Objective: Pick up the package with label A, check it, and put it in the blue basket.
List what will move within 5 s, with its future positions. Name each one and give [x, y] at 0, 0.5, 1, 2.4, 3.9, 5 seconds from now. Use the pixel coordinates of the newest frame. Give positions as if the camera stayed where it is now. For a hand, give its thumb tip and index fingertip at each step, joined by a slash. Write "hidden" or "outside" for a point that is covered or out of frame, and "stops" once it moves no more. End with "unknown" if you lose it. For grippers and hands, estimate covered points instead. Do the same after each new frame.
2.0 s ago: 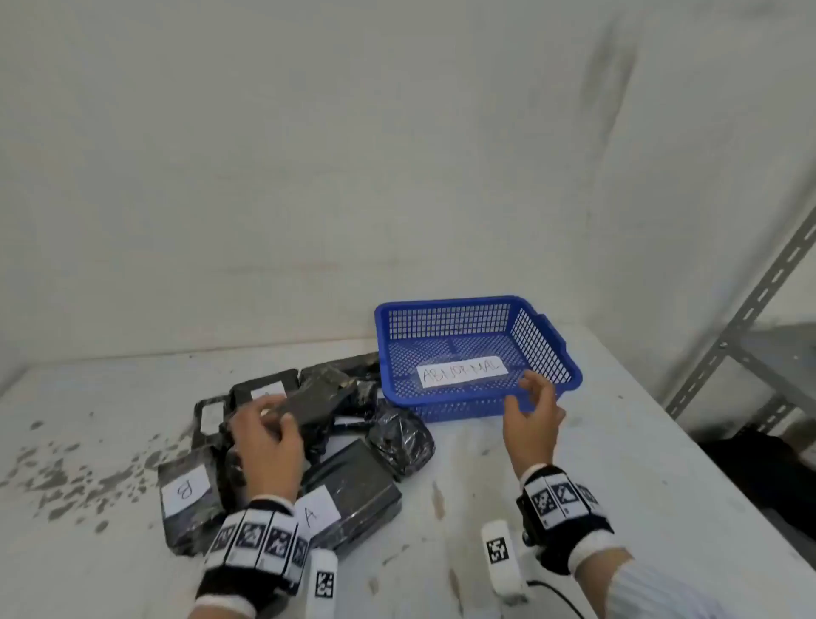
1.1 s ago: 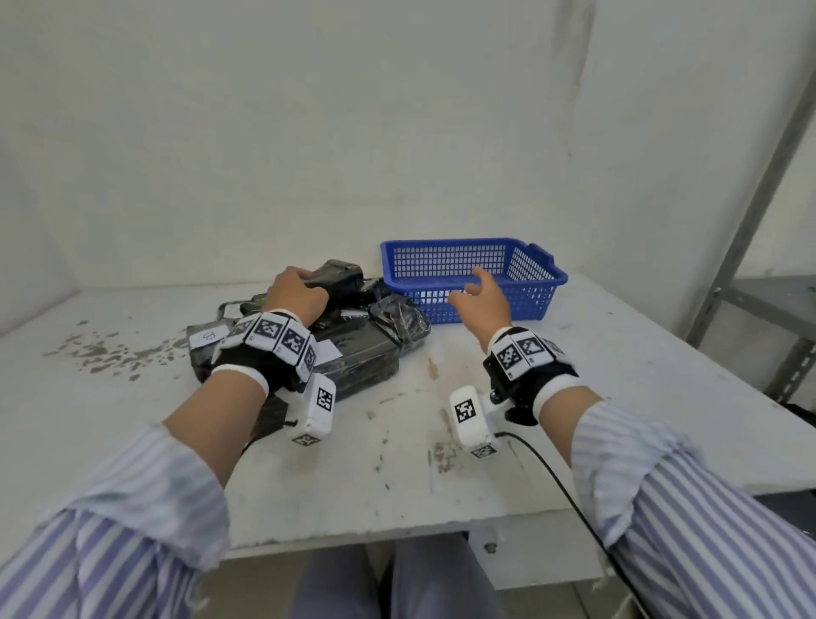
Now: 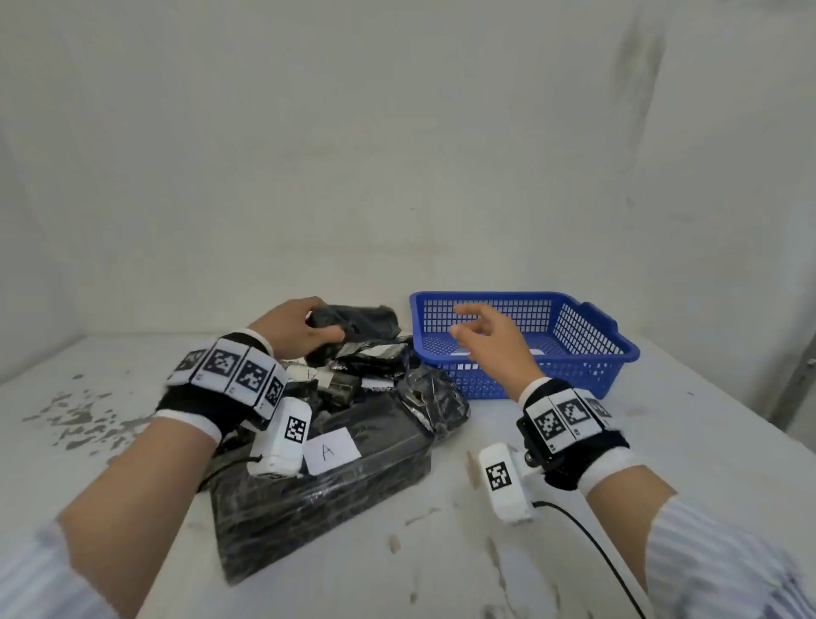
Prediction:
small black wrapped package with yellow A label: [354, 323] [414, 292] [410, 299] [431, 326] [435, 343] [424, 327]
left hand: [340, 332]/[332, 327] [378, 259]/[374, 253] [381, 307]/[359, 266] [411, 336]/[385, 288] [418, 327]/[397, 302] [385, 311]/[391, 300]
right hand: [454, 325]/[452, 308] [452, 299]/[451, 255] [449, 313]/[454, 261] [434, 335]/[466, 288] [443, 322]/[467, 316] [469, 314]/[460, 297]

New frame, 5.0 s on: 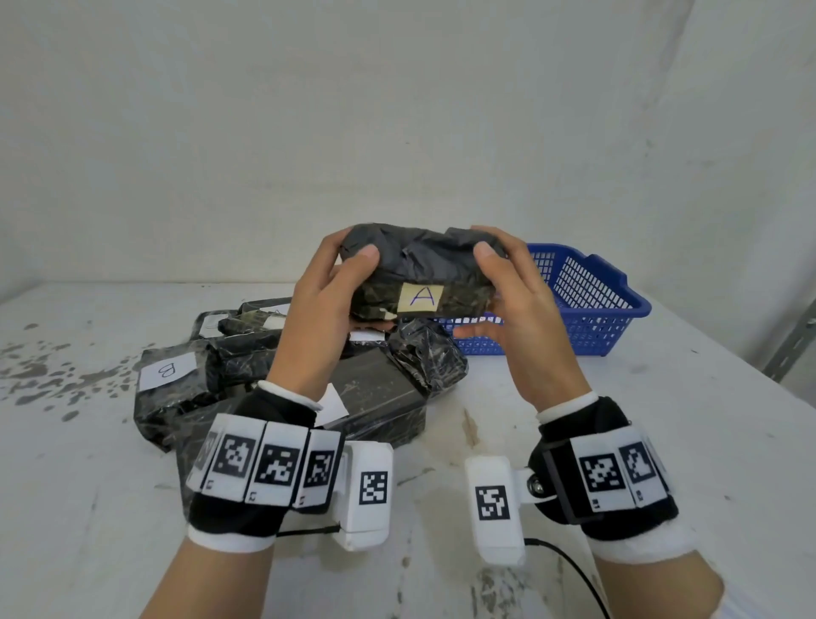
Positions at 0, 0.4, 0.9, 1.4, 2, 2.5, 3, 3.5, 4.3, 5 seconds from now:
small black wrapped package with yellow A label: [422, 271] [426, 281] [422, 278] [421, 273] [420, 286] [421, 275] [420, 283] [420, 276] [430, 287] [422, 282]
left hand: [377, 248]/[383, 237] [402, 260]/[395, 261] [402, 258]/[392, 258] [394, 250]/[382, 215] [382, 268]/[375, 246] [413, 284]/[369, 235] [414, 279]/[375, 242] [381, 250]/[375, 236] [409, 268]/[388, 262] [402, 274]/[381, 253]
right hand: [476, 255]/[466, 235] [463, 257]/[452, 248] [431, 275]/[449, 250] [467, 270]/[475, 238] [468, 255]/[466, 250] [435, 286]/[464, 238] [439, 279]/[464, 240] [470, 253]/[472, 220] [452, 269]/[461, 269] [444, 262]/[459, 227]

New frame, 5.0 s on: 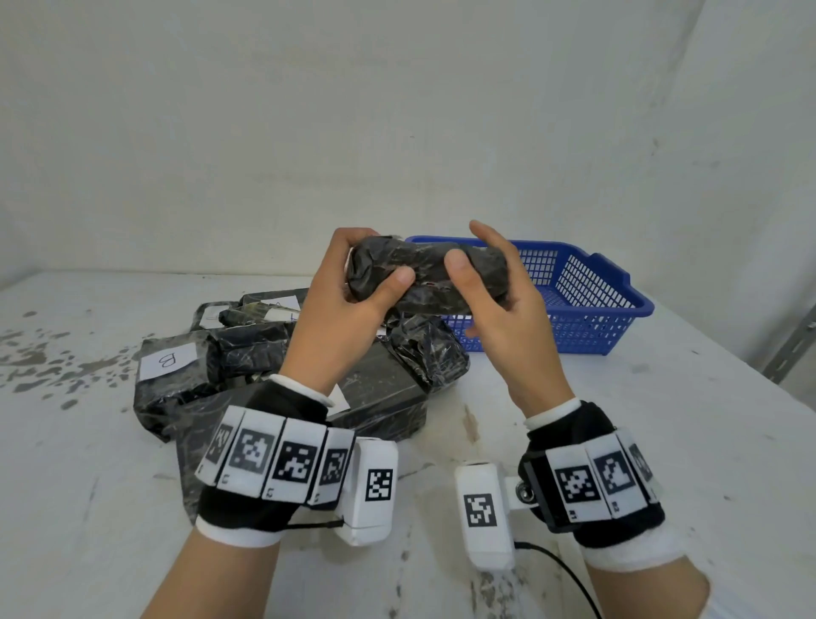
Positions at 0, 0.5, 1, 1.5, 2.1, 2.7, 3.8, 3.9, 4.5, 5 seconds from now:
small black wrapped package with yellow A label: [427, 276] [426, 259] [428, 265] [429, 271] [431, 285] [429, 268] [425, 274] [426, 271] [431, 274] [426, 270]
left hand: [408, 267]/[386, 246] [409, 257]/[365, 220] [410, 265]/[366, 211] [386, 240]/[369, 215] [425, 263]/[381, 240] [416, 271]/[379, 231] [401, 268]/[385, 245] [416, 266]/[384, 241] [414, 259]/[388, 226] [381, 247]/[376, 215]
right hand: [451, 255]/[465, 221] [462, 270]/[496, 211] [432, 279]/[475, 227] [479, 254]/[485, 225] [457, 258]/[476, 250] [473, 249]/[484, 220] [448, 278]/[458, 244] [445, 278]/[460, 242] [470, 265]/[495, 213] [488, 249]/[481, 222]

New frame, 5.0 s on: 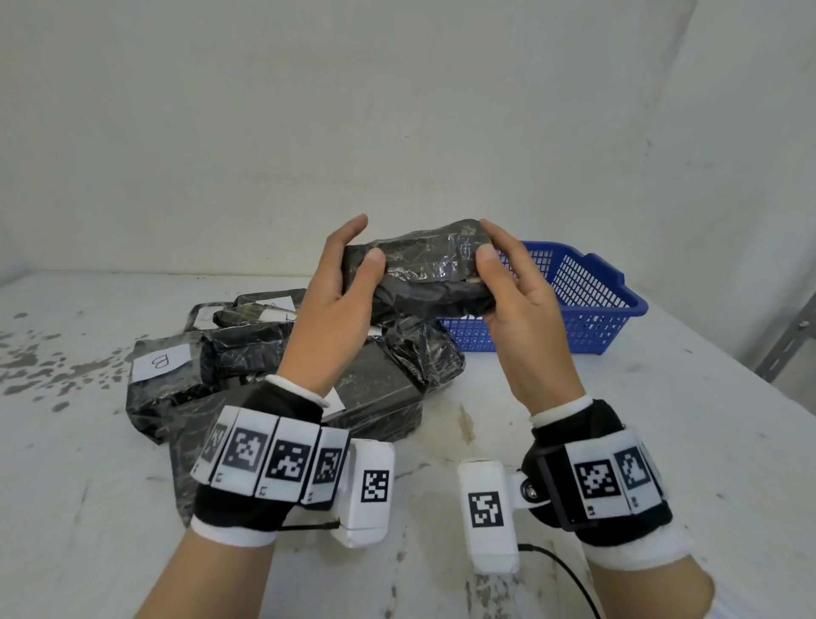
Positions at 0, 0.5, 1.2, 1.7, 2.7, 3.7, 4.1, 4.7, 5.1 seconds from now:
small black wrapped package with yellow A label: [421, 269] [415, 281] [417, 281] [423, 275] [433, 273] [416, 279] [402, 250] [429, 245] [423, 258]
left hand: [375, 247]/[371, 215] [395, 260]/[366, 233] [404, 242]/[375, 233] [399, 256]/[382, 241] [402, 238]/[398, 266] [394, 246]/[359, 198] [407, 248]/[365, 196] [418, 253]/[392, 194] [418, 250]/[415, 236]
right hand: [483, 249]/[476, 222] [473, 252]/[475, 246] [447, 264]/[462, 236] [468, 253]/[475, 218] [456, 257]/[471, 243] [437, 276]/[455, 275] [448, 254]/[478, 195] [451, 258]/[465, 217] [442, 267]/[452, 239]

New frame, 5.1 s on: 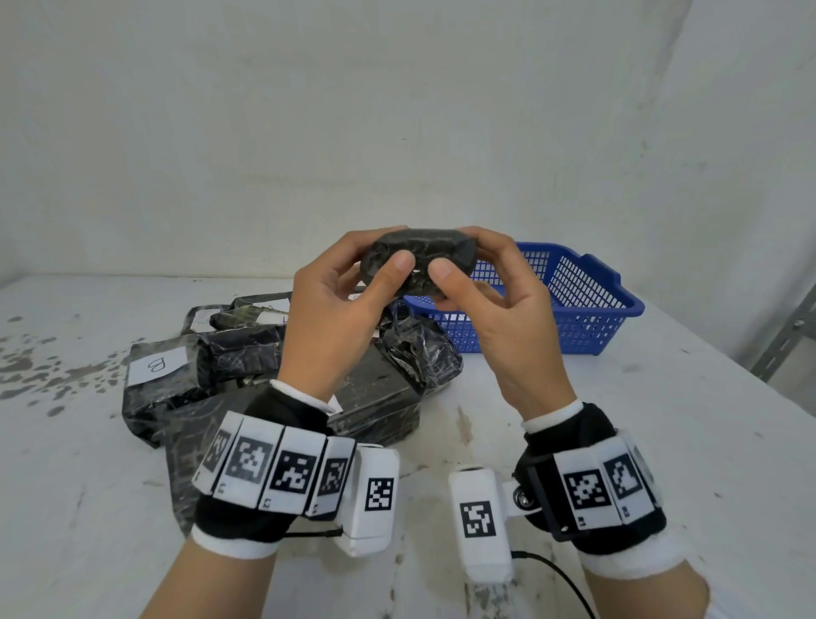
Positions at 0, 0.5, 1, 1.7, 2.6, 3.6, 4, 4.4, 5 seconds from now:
small black wrapped package with yellow A label: [420, 260] [424, 252] [421, 275] [429, 289] [417, 275] [427, 280] [426, 291] [434, 295] [433, 296]
left hand: [414, 252]/[412, 238] [411, 274]/[381, 230] [410, 265]/[383, 235] [434, 264]/[400, 238] [407, 256]/[402, 242] [415, 282]/[389, 227] [405, 265]/[391, 220] [412, 256]/[395, 249] [416, 275]/[405, 247]
right hand: [438, 269]/[449, 241] [440, 283]/[507, 183] [428, 283]/[441, 236] [438, 281]/[449, 251] [436, 278]/[441, 252] [441, 277]/[475, 225] [438, 274]/[465, 216] [446, 263]/[466, 223] [465, 250]/[472, 213]

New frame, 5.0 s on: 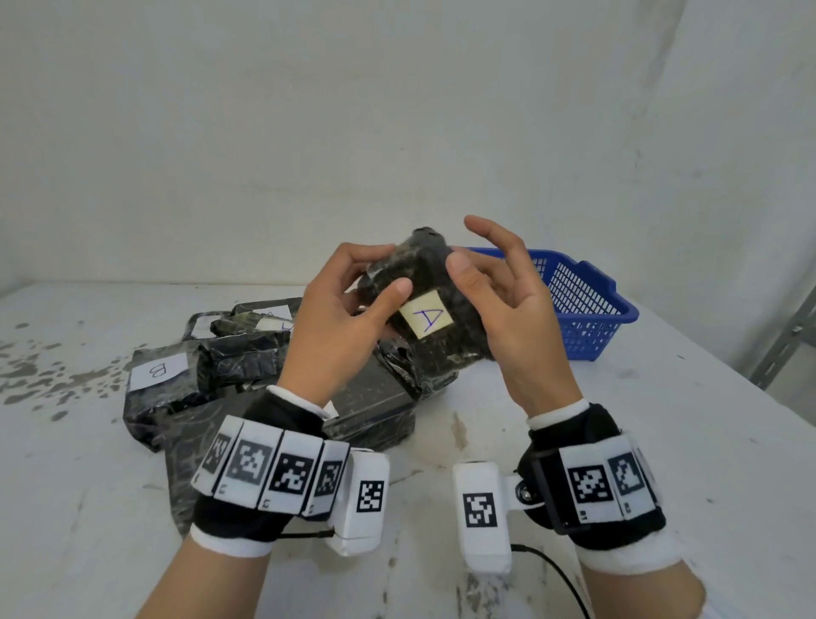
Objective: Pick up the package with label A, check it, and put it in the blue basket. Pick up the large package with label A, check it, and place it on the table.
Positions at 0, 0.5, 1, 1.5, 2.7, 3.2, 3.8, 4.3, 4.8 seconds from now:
small black wrapped package with yellow A label: [425, 304] [490, 265] [562, 293] [543, 316] hidden hidden hidden hidden hidden
large flat black wrapped package with white A label: [342, 411] [342, 411] [342, 411] [342, 411] [292, 448] [297, 365] [390, 283] [398, 289] [406, 277]
left hand: [408, 284]/[398, 256] [447, 253]/[413, 229] [466, 311]/[452, 300] [467, 315]/[450, 307] [200, 410]/[175, 425] [222, 333]/[196, 346] [308, 291]/[273, 246] [328, 303]/[268, 241] [370, 317]/[276, 230]
right hand: [455, 259]/[462, 223] [532, 266]/[557, 232] [588, 284]/[605, 267] [584, 286]/[588, 273] [386, 379]/[393, 393] [397, 344]/[409, 336] [475, 309]/[492, 275] [475, 308]/[513, 269] [443, 314]/[530, 255]

